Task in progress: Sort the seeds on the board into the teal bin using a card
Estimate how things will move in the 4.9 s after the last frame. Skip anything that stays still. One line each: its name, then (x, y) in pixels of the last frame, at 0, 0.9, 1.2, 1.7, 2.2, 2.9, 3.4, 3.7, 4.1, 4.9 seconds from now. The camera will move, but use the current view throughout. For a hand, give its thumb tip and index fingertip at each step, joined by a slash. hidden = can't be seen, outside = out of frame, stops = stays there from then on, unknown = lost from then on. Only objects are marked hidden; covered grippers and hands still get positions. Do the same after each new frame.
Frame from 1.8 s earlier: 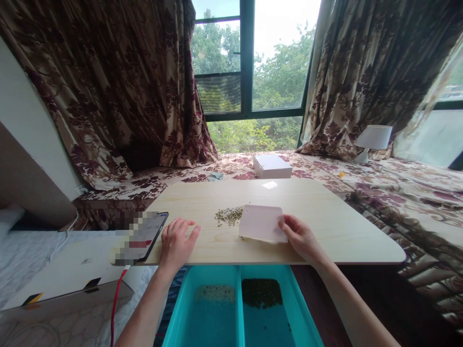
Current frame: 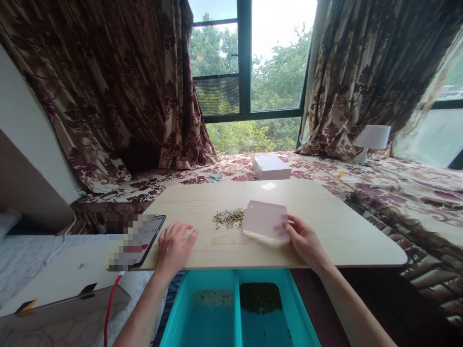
translucent white plastic card: (265, 220) (261, 221) (261, 223) (258, 227) (278, 238) (282, 223) (273, 232) (266, 238) (241, 259) hidden
left hand: (194, 231)/(192, 230) (195, 231)/(192, 230) (194, 231)/(193, 229) (195, 231)/(193, 229) (195, 231)/(193, 230) (195, 231)/(193, 229) (194, 229)/(193, 230) (194, 229)/(193, 230) (193, 229)/(194, 229) (155, 229)/(140, 221)
right hand: (283, 221)/(278, 216) (278, 221)/(274, 217) (277, 221)/(273, 217) (276, 224)/(273, 223) (293, 231)/(288, 230) (299, 224)/(296, 221) (288, 236)/(287, 233) (282, 243)/(279, 240) (259, 265)/(257, 260) unknown

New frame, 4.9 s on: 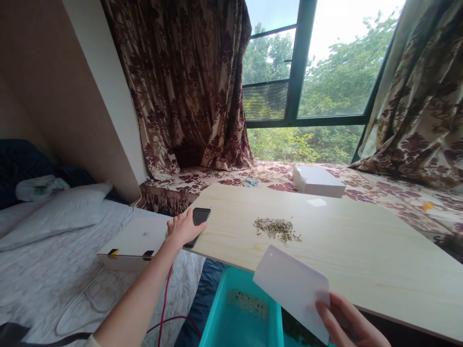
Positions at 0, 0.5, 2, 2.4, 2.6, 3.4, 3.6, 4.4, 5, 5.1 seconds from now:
translucent white plastic card: hidden hidden (306, 252) (300, 247) (291, 250) (279, 275) (292, 267) (333, 244) stops
left hand: (203, 221)/(192, 211) (217, 216)/(210, 205) (240, 233)/(241, 233) stops

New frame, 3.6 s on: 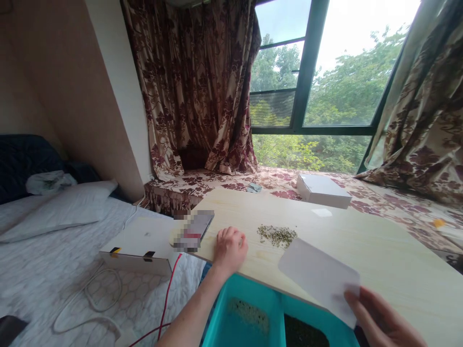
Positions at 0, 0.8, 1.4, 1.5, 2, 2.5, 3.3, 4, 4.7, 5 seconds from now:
translucent white plastic card: (297, 278) (340, 257) (343, 256) (342, 255) (341, 256) (336, 254) (331, 253) (337, 262) (306, 251) (305, 253)

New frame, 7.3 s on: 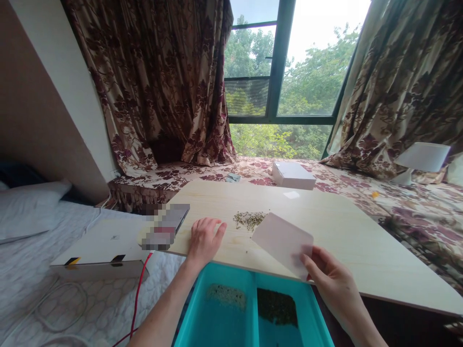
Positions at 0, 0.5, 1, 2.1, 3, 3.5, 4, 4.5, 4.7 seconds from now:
translucent white plastic card: (284, 245) (285, 254) (276, 236) (261, 230) (217, 251) (210, 259) (211, 264) (258, 236) (270, 221)
left hand: (223, 224)/(223, 225) (224, 224)/(223, 224) (224, 224)/(223, 225) (223, 223)/(223, 224) (195, 213)/(209, 214) unknown
right hand: (299, 253)/(296, 248) (303, 262)/(300, 256) (292, 243)/(288, 239) (279, 232)/(275, 232) (225, 226)/(223, 227) (222, 232)/(218, 234) (223, 236)/(220, 237) (268, 218)/(262, 219) (287, 218)/(282, 219)

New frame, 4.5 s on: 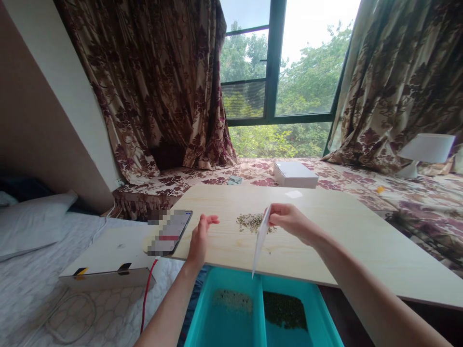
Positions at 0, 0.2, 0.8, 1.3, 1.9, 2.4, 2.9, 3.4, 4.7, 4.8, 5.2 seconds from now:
translucent white plastic card: (261, 237) (272, 222) (309, 230) (321, 237) (327, 240) (327, 240) (330, 230) (316, 233) (344, 225) (341, 224) (310, 222)
left hand: (203, 215)/(216, 217) (209, 212)/(224, 215) (223, 240)/(228, 246) (225, 240)/(226, 249) (221, 237)/(225, 244) (224, 237)/(223, 245) (255, 260)/(257, 264) (242, 232)/(252, 235) (221, 234)/(224, 233) stops
right hand: (270, 219)/(265, 221) (289, 218)/(285, 219) (325, 221)/(325, 218) (337, 231)/(337, 227) (346, 237)/(345, 231) (347, 238)/(347, 230) (348, 235)/(349, 228) (333, 232)/(334, 228) (361, 233)/(368, 230) (356, 231)/(363, 228) (326, 226)/(329, 223)

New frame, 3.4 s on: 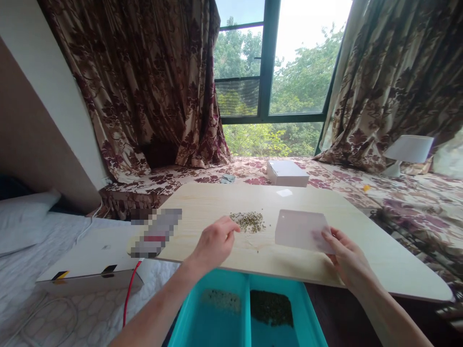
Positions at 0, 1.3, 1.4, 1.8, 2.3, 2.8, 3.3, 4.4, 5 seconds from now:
translucent white plastic card: (302, 230) (328, 222) (326, 221) (298, 219) (293, 232) (288, 240) (278, 240) (277, 239) (250, 266)
left hand: (229, 231)/(239, 233) (209, 233)/(212, 232) stops
right hand: (317, 230)/(319, 226) (344, 230)/(351, 227) (339, 228)/(346, 225) (312, 224)/(315, 221) (309, 234)/(310, 232) (309, 240)/(309, 239) (296, 238)/(296, 238) (292, 242)/(295, 241) (273, 265)/(275, 261)

